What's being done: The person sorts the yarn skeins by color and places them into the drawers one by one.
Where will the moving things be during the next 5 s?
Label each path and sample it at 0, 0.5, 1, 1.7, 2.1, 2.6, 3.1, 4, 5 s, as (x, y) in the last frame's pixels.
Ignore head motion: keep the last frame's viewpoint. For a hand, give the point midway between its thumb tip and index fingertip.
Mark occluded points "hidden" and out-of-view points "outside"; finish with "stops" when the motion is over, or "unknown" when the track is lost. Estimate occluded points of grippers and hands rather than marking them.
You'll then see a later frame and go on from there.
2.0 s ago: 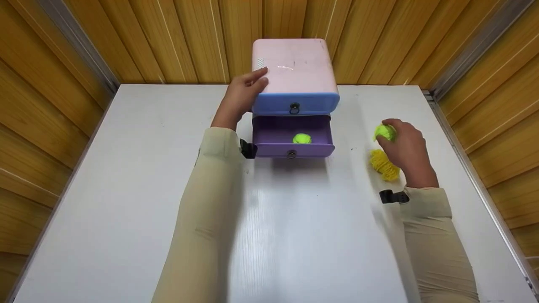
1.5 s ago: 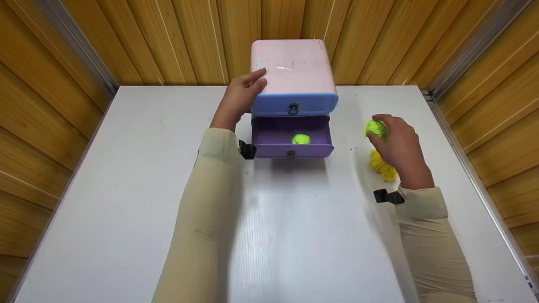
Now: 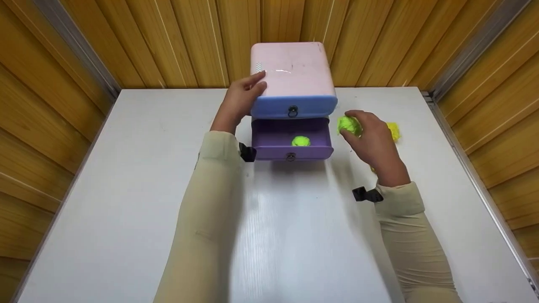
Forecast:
green yarn ball: (349, 126) (338, 123) (329, 125) (312, 135) stops
right hand: (348, 125) (337, 125) (328, 126) (326, 128) (324, 132) (322, 140) (314, 153) (297, 162) (297, 157)

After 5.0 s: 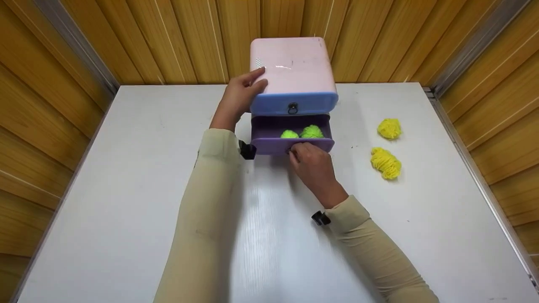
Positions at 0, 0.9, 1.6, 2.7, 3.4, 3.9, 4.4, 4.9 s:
purple middle drawer: (292, 137) (292, 130) (291, 125) stops
right hand: (297, 154) (297, 141) (297, 133) (295, 132) (297, 138) (295, 144) (292, 145) (290, 144)

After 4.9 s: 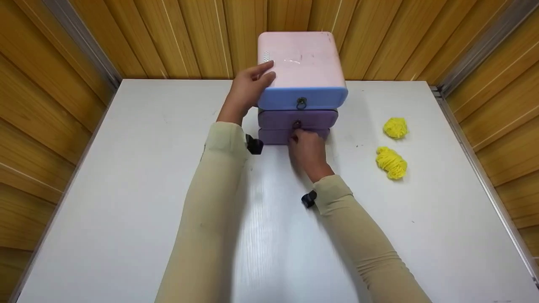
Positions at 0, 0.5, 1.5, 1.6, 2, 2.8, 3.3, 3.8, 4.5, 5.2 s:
left hand: (279, 69) (279, 69) (279, 69) (279, 69) (279, 69) (279, 89) (275, 91) stops
right hand: (296, 141) (294, 143) (296, 143) (297, 144) (297, 146) (297, 143) (297, 141) (296, 145) (298, 151) (299, 157)

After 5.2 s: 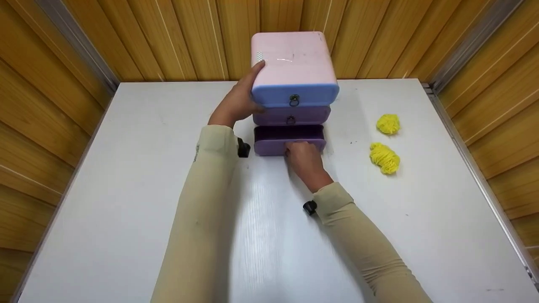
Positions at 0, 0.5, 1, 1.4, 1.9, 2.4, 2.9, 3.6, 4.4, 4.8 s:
left hand: (269, 90) (268, 90) (269, 90) (268, 90) (269, 90) (275, 81) (274, 75) (273, 75) unknown
right hand: (294, 155) (295, 157) (291, 158) (292, 158) (294, 164) (293, 165) (293, 165) (302, 155) (324, 145) (335, 142)

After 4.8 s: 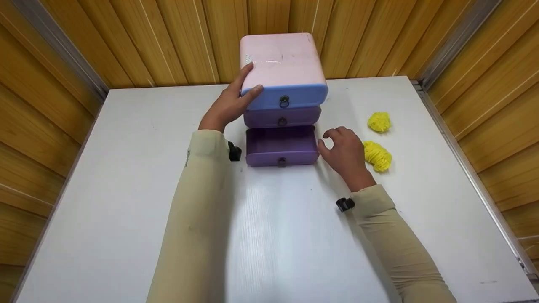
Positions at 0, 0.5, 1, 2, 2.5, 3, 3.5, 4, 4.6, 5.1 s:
oblong yellow yarn skein: (377, 157) (377, 157) (377, 157) (373, 151) (369, 149) (361, 143) (349, 135) (334, 134) (316, 134) (305, 134)
right hand: (327, 141) (341, 141) (354, 142) (372, 151) (373, 148) (366, 144) (354, 140) (339, 139) (324, 139) (313, 139)

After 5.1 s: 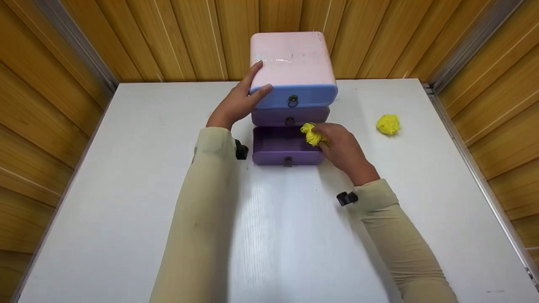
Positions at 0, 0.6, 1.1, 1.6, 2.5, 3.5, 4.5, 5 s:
oblong yellow yarn skein: (312, 135) (303, 136) (302, 147) stops
right hand: (321, 139) (312, 140) (312, 140) (315, 141) (333, 133) (361, 123) (383, 122) (387, 121)

